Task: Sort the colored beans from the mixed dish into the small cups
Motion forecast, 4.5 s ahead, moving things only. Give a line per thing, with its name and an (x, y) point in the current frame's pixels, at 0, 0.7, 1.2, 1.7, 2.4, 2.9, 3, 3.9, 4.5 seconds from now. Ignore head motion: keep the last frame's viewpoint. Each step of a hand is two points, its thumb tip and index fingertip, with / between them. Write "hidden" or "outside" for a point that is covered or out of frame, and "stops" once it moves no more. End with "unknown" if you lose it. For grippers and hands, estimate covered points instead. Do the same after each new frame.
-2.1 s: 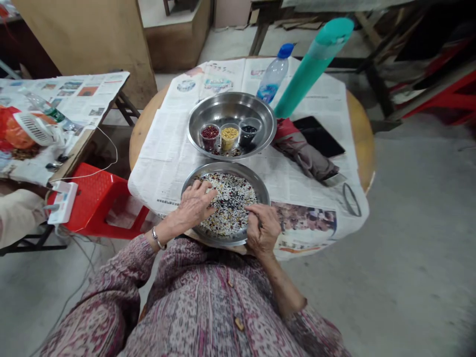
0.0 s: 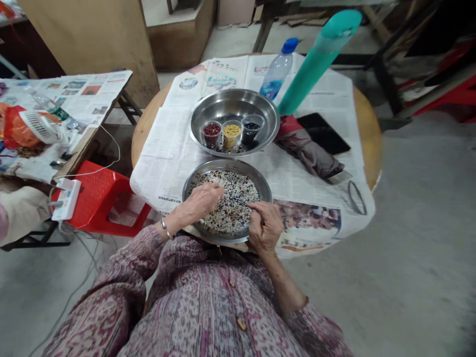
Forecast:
left hand: (215, 197)/(221, 200) (228, 205)/(234, 206) (210, 207)/(211, 212) (213, 209)/(215, 213) (205, 208)/(207, 212) (203, 206)/(201, 216) (203, 206)/(201, 216) (202, 206)/(201, 216) (196, 203)/(199, 209)
right hand: (255, 210)/(247, 207) (255, 211)/(246, 208) (254, 211)/(245, 208) (254, 212)/(246, 209) (219, 204)/(214, 204) (210, 197)/(201, 199) (205, 191)/(200, 188) (228, 200)/(221, 197) (199, 214)/(192, 208)

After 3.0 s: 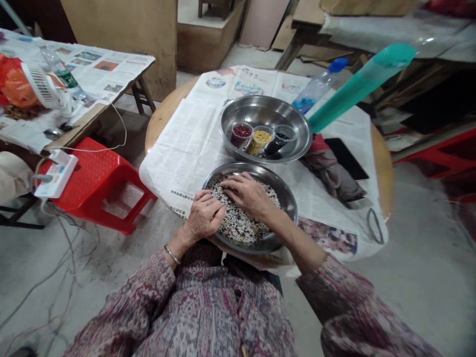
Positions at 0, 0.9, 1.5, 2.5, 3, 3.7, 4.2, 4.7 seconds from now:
left hand: (225, 206)/(219, 217) (224, 206)/(219, 217) (220, 201)/(220, 209) (223, 202)/(220, 210) (222, 203)/(220, 209) (220, 200)/(219, 203) stops
right hand: (225, 191)/(218, 187) (248, 205)/(240, 201) (217, 215)/(209, 207) (242, 199)/(236, 197) (229, 208)/(218, 206) (235, 220)/(229, 219) (246, 232)/(239, 239) (229, 194)/(232, 177)

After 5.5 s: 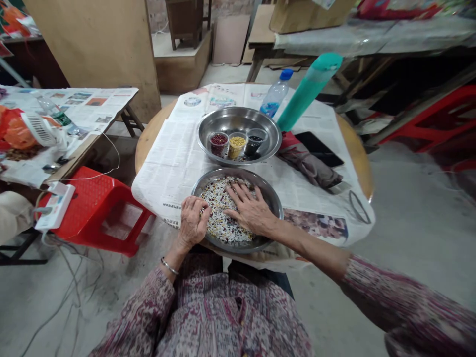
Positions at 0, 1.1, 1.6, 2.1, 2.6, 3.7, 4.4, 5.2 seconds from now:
small red bean: hidden hidden hidden (225, 180) (215, 139) hidden hidden hidden
left hand: (209, 208)/(209, 211) (232, 199)/(242, 197) (226, 214)/(230, 217) (225, 183)/(226, 184) (214, 139)/(216, 142) (228, 165)/(231, 167) (234, 201)/(237, 183) (238, 202)/(241, 204)
right hand: (225, 210)/(225, 188) (245, 215)/(240, 204) (244, 216)/(237, 213) (245, 216)/(239, 216) (245, 216)/(239, 216) (248, 215)/(240, 215) (250, 214)/(244, 204) (259, 214)/(252, 199)

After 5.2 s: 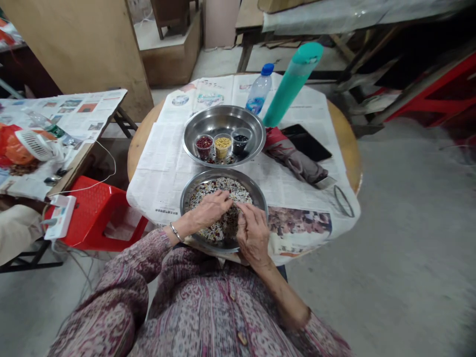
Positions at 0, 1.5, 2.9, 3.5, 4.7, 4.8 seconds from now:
left hand: (226, 205)/(229, 206) (225, 235)/(227, 236) (232, 210)/(242, 187) (212, 217)/(216, 220) (202, 219)/(207, 219) (202, 218)/(207, 216)
right hand: (243, 217)/(235, 203) (242, 217)/(236, 203) (245, 218)/(242, 203) (239, 217)/(236, 203) (218, 237)/(209, 235) (215, 226)/(206, 226)

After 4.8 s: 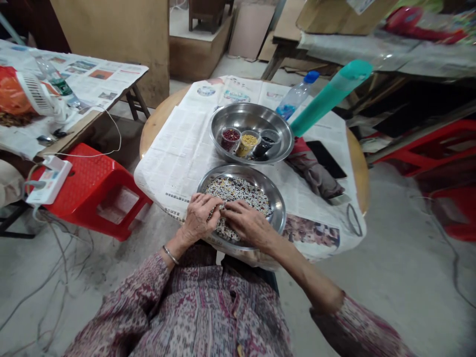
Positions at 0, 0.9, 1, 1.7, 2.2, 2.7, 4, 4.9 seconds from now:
small yellow bean: hidden hidden hidden hidden hidden hidden (244, 192) (242, 141)
right hand: (227, 219)/(217, 217) (223, 191)/(220, 184) (215, 197)/(212, 187) (238, 194)/(237, 188) (243, 238)/(237, 243) (217, 201)/(215, 186) (245, 193)/(240, 194) (244, 139)/(241, 139)

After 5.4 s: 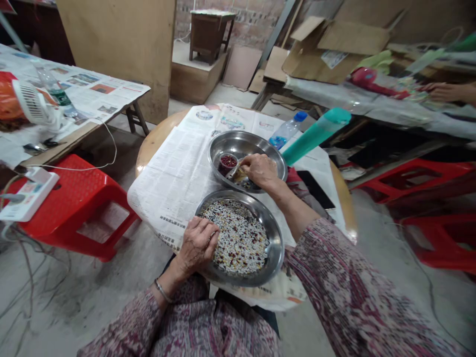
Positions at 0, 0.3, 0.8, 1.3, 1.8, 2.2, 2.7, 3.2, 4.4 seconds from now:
left hand: (218, 233)/(222, 235) (218, 233)/(221, 235) (219, 233)/(220, 234) (228, 230)/(232, 205) (234, 236)/(238, 237) (218, 252)/(214, 255) (241, 249)/(252, 226) (230, 230)/(236, 234) (241, 239)/(247, 240)
right hand: (243, 166)/(239, 166) (248, 163)/(243, 163) (224, 250)/(220, 252) (241, 234)/(247, 229) (248, 236)/(242, 229) (252, 252)/(245, 253) (263, 251)/(255, 241) (266, 253)/(255, 244) (262, 251)/(253, 239)

